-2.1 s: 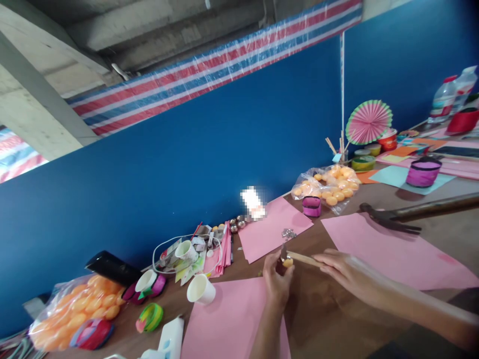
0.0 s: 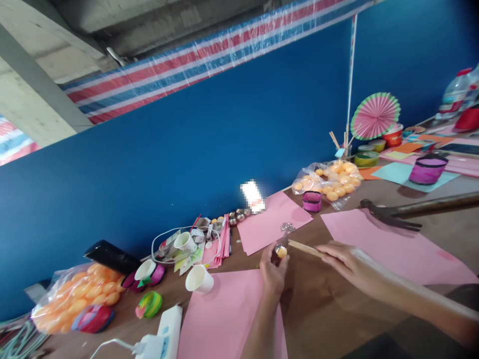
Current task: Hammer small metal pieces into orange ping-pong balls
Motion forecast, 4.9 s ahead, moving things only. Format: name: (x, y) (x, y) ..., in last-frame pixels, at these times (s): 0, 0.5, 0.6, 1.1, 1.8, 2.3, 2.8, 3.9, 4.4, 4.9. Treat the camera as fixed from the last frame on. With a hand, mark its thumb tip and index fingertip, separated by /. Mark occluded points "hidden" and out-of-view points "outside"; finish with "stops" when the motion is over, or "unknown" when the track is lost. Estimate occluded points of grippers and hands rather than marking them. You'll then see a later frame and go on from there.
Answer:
small wooden-handled hammer: (307, 249) (304, 250) (305, 247) (309, 249) (313, 245) (322, 242) (324, 244) (399, 237) (391, 229) (392, 230)
left hand: (235, 257)/(225, 243) (236, 259)/(228, 244) (235, 258)/(227, 243) (234, 258)/(225, 245) (234, 256)/(225, 243) (228, 253)/(219, 240) (225, 252)/(220, 241) (223, 250)/(221, 244) stops
right hand: (273, 255)/(264, 253) (269, 257)/(259, 256) (269, 256)/(258, 253) (268, 255)/(257, 254) (269, 254)/(260, 254) (269, 252)/(259, 251) (268, 253)/(258, 252) (329, 240)/(311, 234) (325, 228)/(310, 224) (249, 230)/(244, 231)

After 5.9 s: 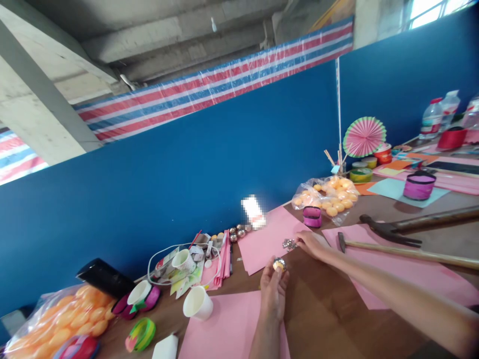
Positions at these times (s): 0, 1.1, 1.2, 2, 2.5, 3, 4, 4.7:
orange ping-pong ball studded with metal tacks: (278, 264) (271, 259) (268, 256) (264, 253) (265, 254) (267, 255) (270, 257) (270, 257)
right hand: (247, 243)/(246, 246) (249, 238)/(246, 238) (246, 239)/(245, 239) (237, 251)/(236, 256) (237, 255)/(236, 259) (236, 255)/(235, 258) (235, 263)/(236, 268) (235, 263)/(237, 269)

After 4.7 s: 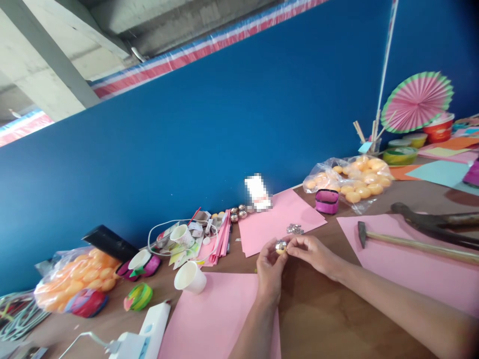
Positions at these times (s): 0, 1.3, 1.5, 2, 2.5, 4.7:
small wooden-handled hammer: (412, 245) (412, 245) (412, 245) (412, 245) (412, 245) (364, 285)
right hand: (237, 249)/(238, 256) (236, 251)/(239, 255) (237, 251)/(240, 253) (237, 250)/(241, 252) (236, 249)/(238, 247) (299, 282)/(272, 257)

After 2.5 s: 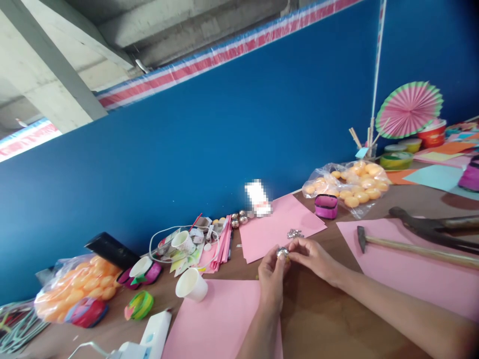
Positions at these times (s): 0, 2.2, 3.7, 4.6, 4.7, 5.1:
small wooden-handled hammer: (412, 250) (362, 295) (337, 300) (337, 299) (334, 307) (339, 295)
orange ping-pong ball studded with metal tacks: (283, 253) (284, 254) (287, 259) stops
left hand: (229, 257)/(226, 245) (228, 258)/(217, 245) (228, 261)/(217, 245) (231, 265)/(225, 254) (230, 265)/(225, 256) (230, 265)/(222, 250)
right hand: (237, 255)/(239, 253) (299, 287)/(272, 262) (281, 288)/(252, 263) (284, 297)/(253, 268) (284, 299)/(253, 271) (289, 293)/(261, 265)

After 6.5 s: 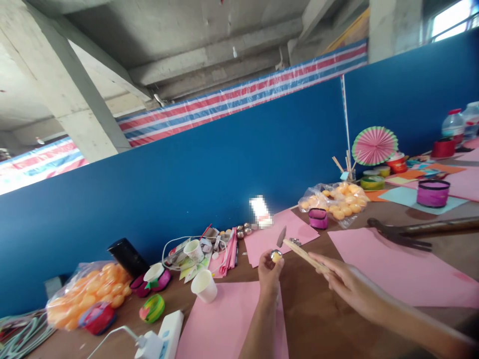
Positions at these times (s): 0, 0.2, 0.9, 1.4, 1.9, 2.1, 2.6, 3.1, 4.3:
small wooden-handled hammer: (306, 255) (306, 255) (304, 258) (306, 260) (308, 260) (307, 264) (309, 264) (310, 265) (312, 262)

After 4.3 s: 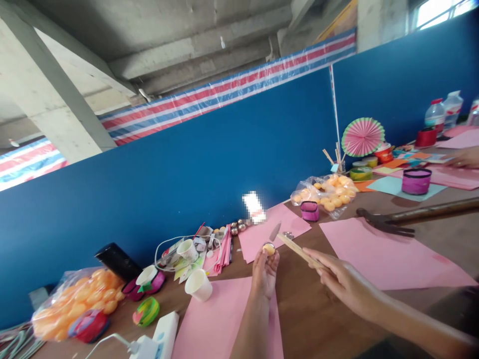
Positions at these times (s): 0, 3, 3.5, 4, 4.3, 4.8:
small wooden-handled hammer: (301, 252) (415, 248) (338, 230) stops
orange ping-pong ball studded with metal tacks: (269, 249) (275, 258) (271, 252) (262, 245) (261, 243) (258, 243)
right hand: (269, 270)/(253, 251) (294, 240)/(281, 236) (246, 235)/(243, 236) (245, 234)/(243, 236) (240, 233)/(239, 234) (233, 241)/(232, 242)

